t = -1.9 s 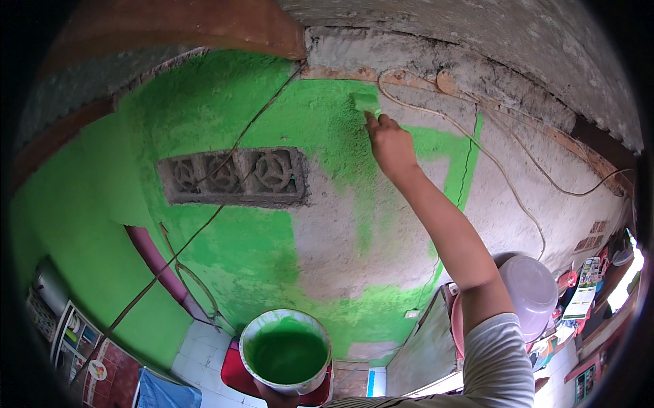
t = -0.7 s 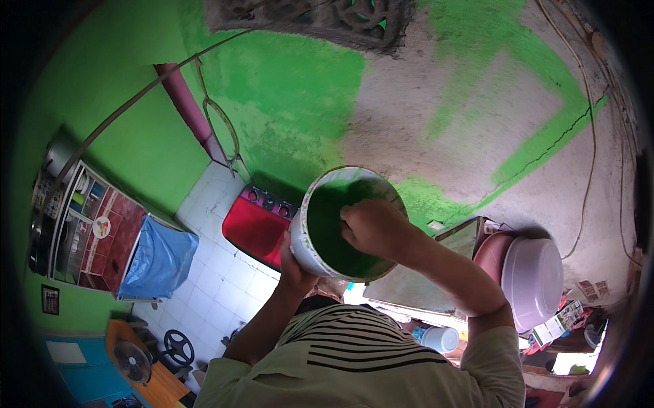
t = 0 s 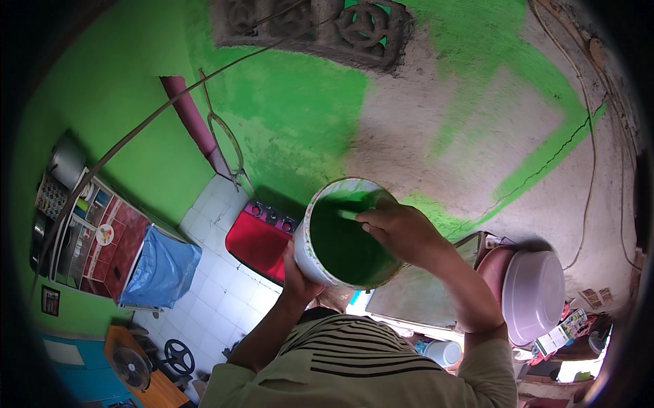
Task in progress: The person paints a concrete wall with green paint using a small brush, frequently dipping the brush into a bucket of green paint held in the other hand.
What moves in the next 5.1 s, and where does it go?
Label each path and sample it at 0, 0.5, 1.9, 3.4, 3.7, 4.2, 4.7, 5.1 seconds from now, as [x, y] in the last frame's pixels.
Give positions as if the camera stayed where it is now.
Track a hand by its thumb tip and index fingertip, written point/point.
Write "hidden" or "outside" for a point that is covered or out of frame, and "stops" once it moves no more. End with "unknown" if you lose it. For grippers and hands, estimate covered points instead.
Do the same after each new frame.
white bucket of green paint: [349, 233] [348, 223] [307, 245] [305, 250] [305, 249] [302, 251] [303, 245] [306, 245]
small green paintbrush: [350, 215] [386, 212] [449, 31] [438, 14] [417, 80] [420, 50] [414, 80] [440, 22]
left hand: [292, 238]/[320, 224] [290, 232]/[316, 216] [260, 260]/[280, 244] [255, 266]/[277, 246] [260, 262]/[277, 247] [254, 264]/[274, 247] [255, 261]/[277, 244] [259, 260]/[283, 243]
right hand: [368, 229]/[364, 217] [428, 212]/[412, 210] [460, 30]/[459, 26] [439, 36]/[440, 29] [421, 105]/[416, 91] [431, 59]/[430, 54] [421, 86]/[423, 82] [443, 47]/[443, 36]

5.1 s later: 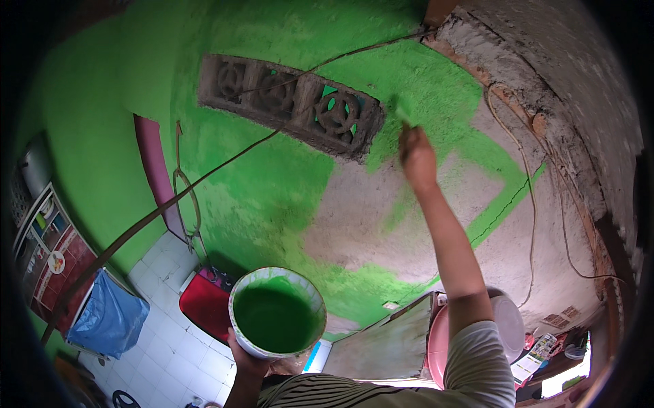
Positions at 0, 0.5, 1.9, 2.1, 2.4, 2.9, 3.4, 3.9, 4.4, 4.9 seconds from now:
white bucket of green paint: [277, 312] [273, 312] [282, 310] [280, 313] [291, 313] [296, 307] [302, 306] [292, 296] [274, 301] [271, 303]
small green paintbrush: [404, 116] [414, 109] [390, 215] [342, 275] [290, 306] [326, 291] [314, 289] [339, 284] [398, 192] [422, 171]
left hand: [232, 325]/[254, 310] [228, 323]/[251, 307] [236, 318]/[257, 302] [227, 320]/[251, 305] [237, 316]/[263, 304] [240, 317]/[264, 304] [253, 313]/[275, 301] [243, 307]/[266, 293] [234, 313]/[255, 297] [239, 320]/[250, 301]
right hand: [403, 140]/[405, 129] [412, 125]/[414, 122] [399, 226]/[396, 220] [370, 277]/[364, 270] [289, 310]/[298, 307] [355, 283]/[344, 282] [332, 301]/[325, 293] [374, 291]/[358, 287] [408, 213]/[400, 202] [421, 185]/[426, 175]

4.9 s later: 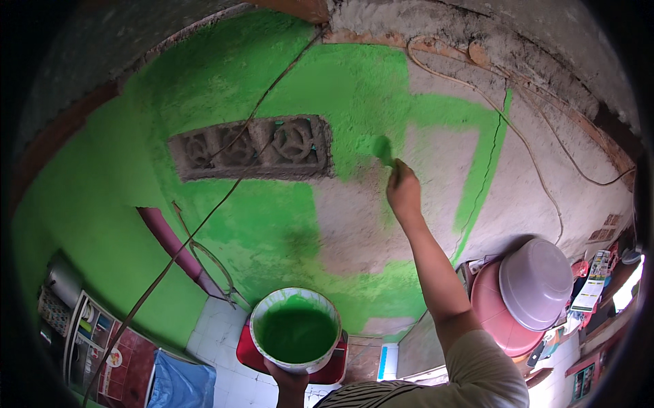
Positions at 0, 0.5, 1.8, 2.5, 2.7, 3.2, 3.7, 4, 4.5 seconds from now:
small green paintbrush: [388, 158] [349, 147] [383, 109] [404, 96] [359, 100] [387, 87] [378, 70] [400, 91] [390, 159]
left hand: [270, 352]/[278, 333] [264, 354]/[278, 333] [303, 356]/[279, 337] [290, 353]/[281, 335] [299, 356]/[276, 337] [265, 354]/[281, 335] [269, 350]/[282, 331] [281, 349]/[283, 332] [278, 351]/[288, 336]
right hand: [392, 171]/[395, 159] [354, 173]/[360, 151] [385, 136]/[388, 112] [395, 117]/[406, 103] [368, 113]/[372, 99] [384, 109]/[389, 96] [390, 81]/[387, 74] [405, 99]/[407, 90] [393, 174]/[397, 161]

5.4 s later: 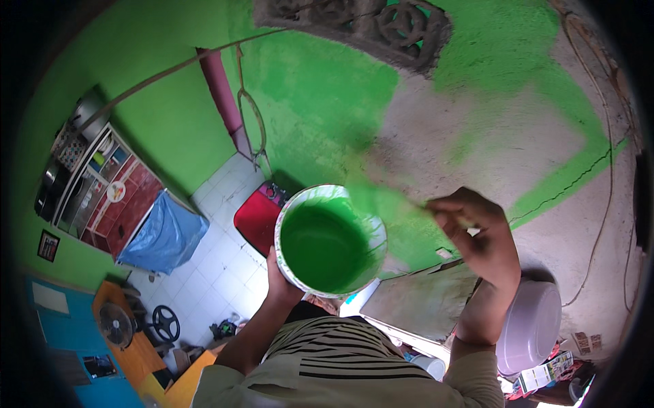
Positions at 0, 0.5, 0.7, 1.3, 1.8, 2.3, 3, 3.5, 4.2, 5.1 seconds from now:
white bucket of green paint: [330, 241] [337, 239] [335, 233] [323, 212] [325, 215] [323, 212] [280, 227] [294, 225] [275, 229] [279, 224]
small green paintbrush: [401, 198] [336, 233] [344, 215] [353, 202] [360, 222] [408, 168] [399, 94] [435, 112] [403, 91] [387, 93]
left hand: [278, 241]/[306, 226] [278, 238]/[308, 226] [283, 234]/[305, 222] [264, 217]/[292, 205] [273, 218]/[299, 206] [277, 212]/[301, 199] [262, 237]/[264, 223] [259, 232]/[276, 220] [246, 240]/[260, 227] [251, 236]/[266, 223]
right hand: [436, 219]/[433, 205] [346, 239]/[351, 239] [357, 217]/[360, 210] [399, 198]/[384, 197] [398, 229]/[378, 226] [430, 198]/[412, 185] [402, 101]/[400, 96] [436, 122]/[436, 116] [385, 97]/[400, 93] [388, 102]/[391, 98]

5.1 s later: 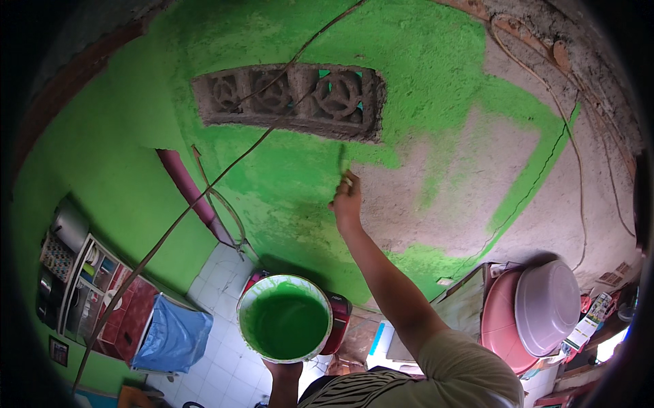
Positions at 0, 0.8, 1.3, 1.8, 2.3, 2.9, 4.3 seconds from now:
small green paintbrush: [344, 168] [431, 179] [378, 166] [388, 164] [318, 222] [282, 310] [351, 227]
left hand: [264, 335]/[273, 320] [264, 329]/[278, 315] [259, 332]/[273, 315] [262, 330]/[271, 316] [253, 337]/[268, 319] [252, 344]/[267, 324] [254, 344]/[263, 329]
right hand: [348, 178]/[349, 171] [416, 192]/[424, 187] [386, 175]/[384, 170] [377, 175]/[387, 170] [339, 224]/[333, 221] [293, 312]/[288, 308] [372, 242]/[352, 246]

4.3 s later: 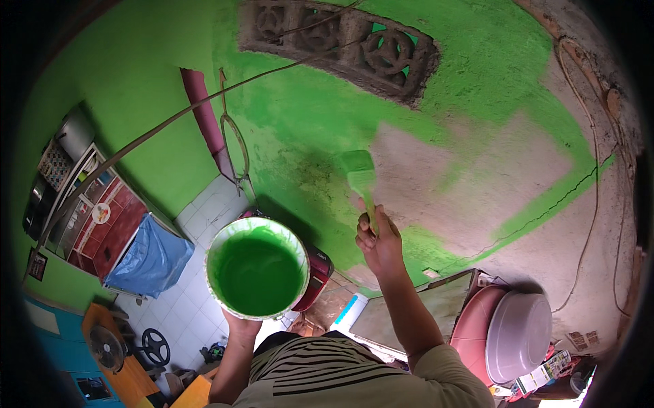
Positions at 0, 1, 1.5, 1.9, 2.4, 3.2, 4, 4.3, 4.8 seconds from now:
white bucket of green paint: [257, 268] [247, 274] [251, 271] [255, 269] [253, 268] [252, 266] [263, 270] [268, 269] [289, 263]
small green paintbrush: [364, 185] [437, 152] [408, 139] [463, 173] [399, 142] [400, 152] [416, 148] [476, 183] [369, 178]
right hand: [381, 206]/[360, 204] [433, 167]/[430, 167] [403, 150]/[405, 150] [454, 185]/[450, 180] [395, 155]/[391, 153] [403, 161]/[398, 161] [415, 161]/[407, 161] [464, 187]/[460, 184] [388, 200]/[383, 182]

